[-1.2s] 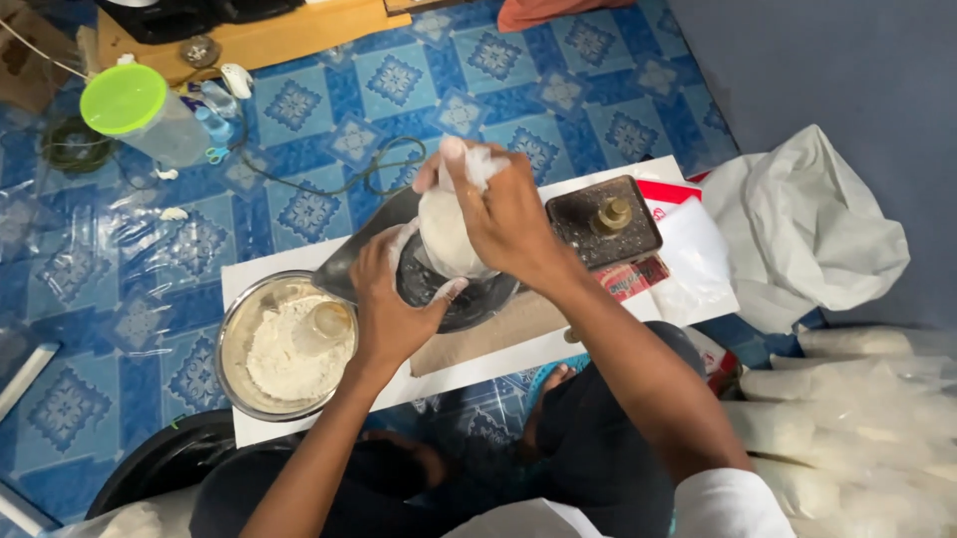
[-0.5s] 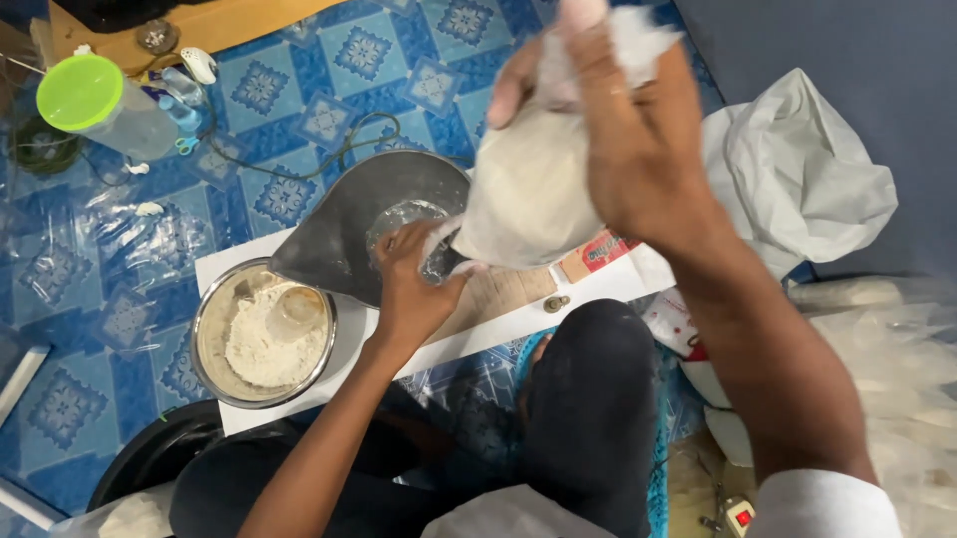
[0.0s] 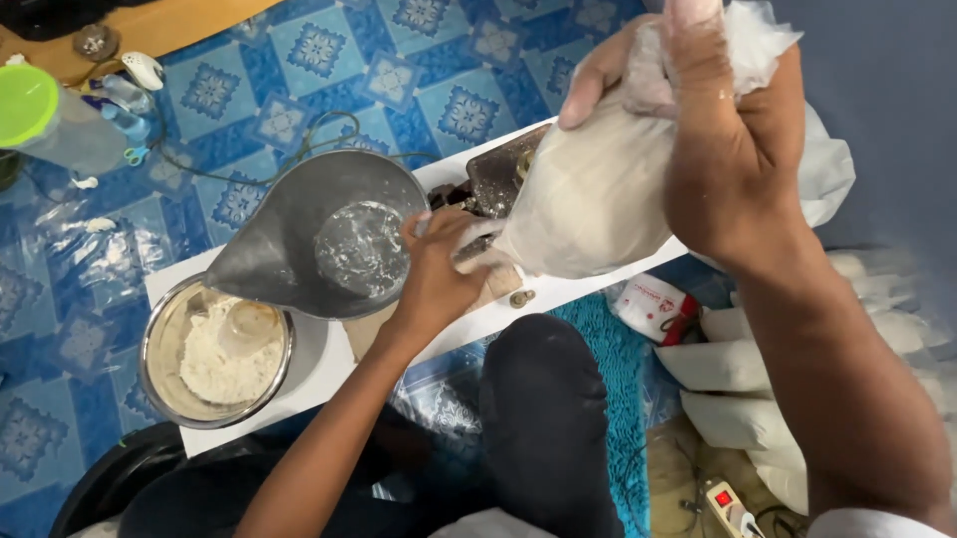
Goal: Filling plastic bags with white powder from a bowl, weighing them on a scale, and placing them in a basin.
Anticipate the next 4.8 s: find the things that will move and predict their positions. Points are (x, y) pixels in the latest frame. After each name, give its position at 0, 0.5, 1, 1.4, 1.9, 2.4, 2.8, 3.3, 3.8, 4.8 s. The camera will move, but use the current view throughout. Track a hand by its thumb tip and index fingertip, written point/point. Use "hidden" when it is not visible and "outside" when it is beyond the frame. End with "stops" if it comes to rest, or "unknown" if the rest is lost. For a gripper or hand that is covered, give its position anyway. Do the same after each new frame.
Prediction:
plastic bag of white powder: (601, 182) (623, 199) (711, 274) (765, 347) (706, 391) (701, 389) (697, 388) (694, 388) (691, 388) hidden
left hand: (506, 260)/(503, 233) (530, 266)/(517, 241) (578, 295)/(570, 275) (584, 310)/(593, 295) (596, 299)/(585, 292) (592, 306)/(581, 293) (586, 305)/(573, 289) (570, 299)/(556, 284) (566, 297)/(560, 284) (115, 472)/(116, 456)
right hand: (685, 4)/(581, 108) (698, 71)/(602, 140) (767, 213)/(708, 218) (805, 328)/(776, 336) (752, 386)/(720, 392) (749, 385)/(720, 390) (728, 378)/(729, 383) (730, 395)/(741, 402) (740, 388)/(745, 395) (438, 276)/(430, 248)

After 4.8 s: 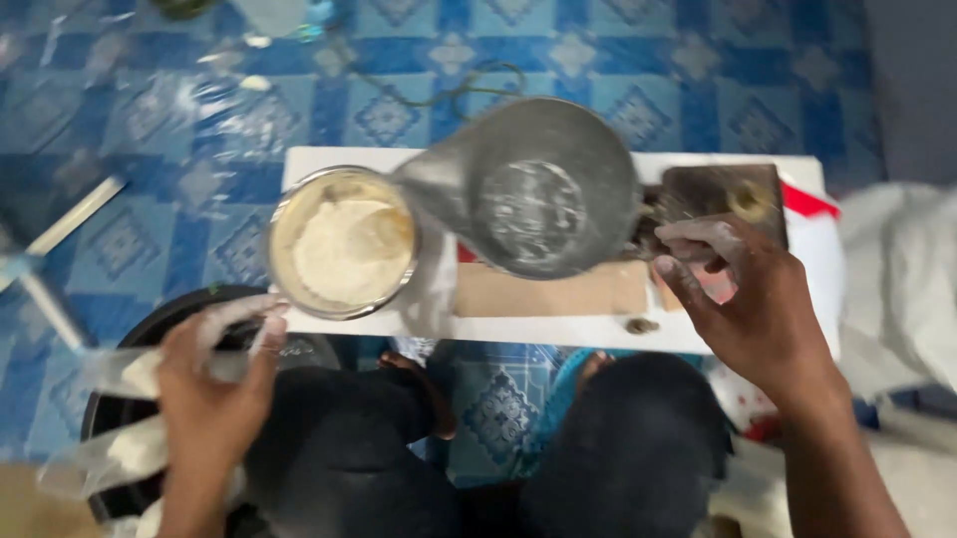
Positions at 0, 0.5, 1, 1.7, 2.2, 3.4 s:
plastic bag of white powder: (142, 374) (142, 374) (142, 374) (159, 371) (159, 387) (192, 401)
left hand: (279, 318)/(281, 304) (209, 355)/(212, 343) (237, 437)/(234, 438) (129, 369)/(131, 400) (172, 404)/(189, 422) (180, 436)/(199, 433)
right hand: (665, 268)/(664, 236) (445, 266)/(448, 242) (241, 337)/(252, 321) (205, 385)/(214, 375) (150, 399)/(186, 391) (209, 380)/(232, 373)

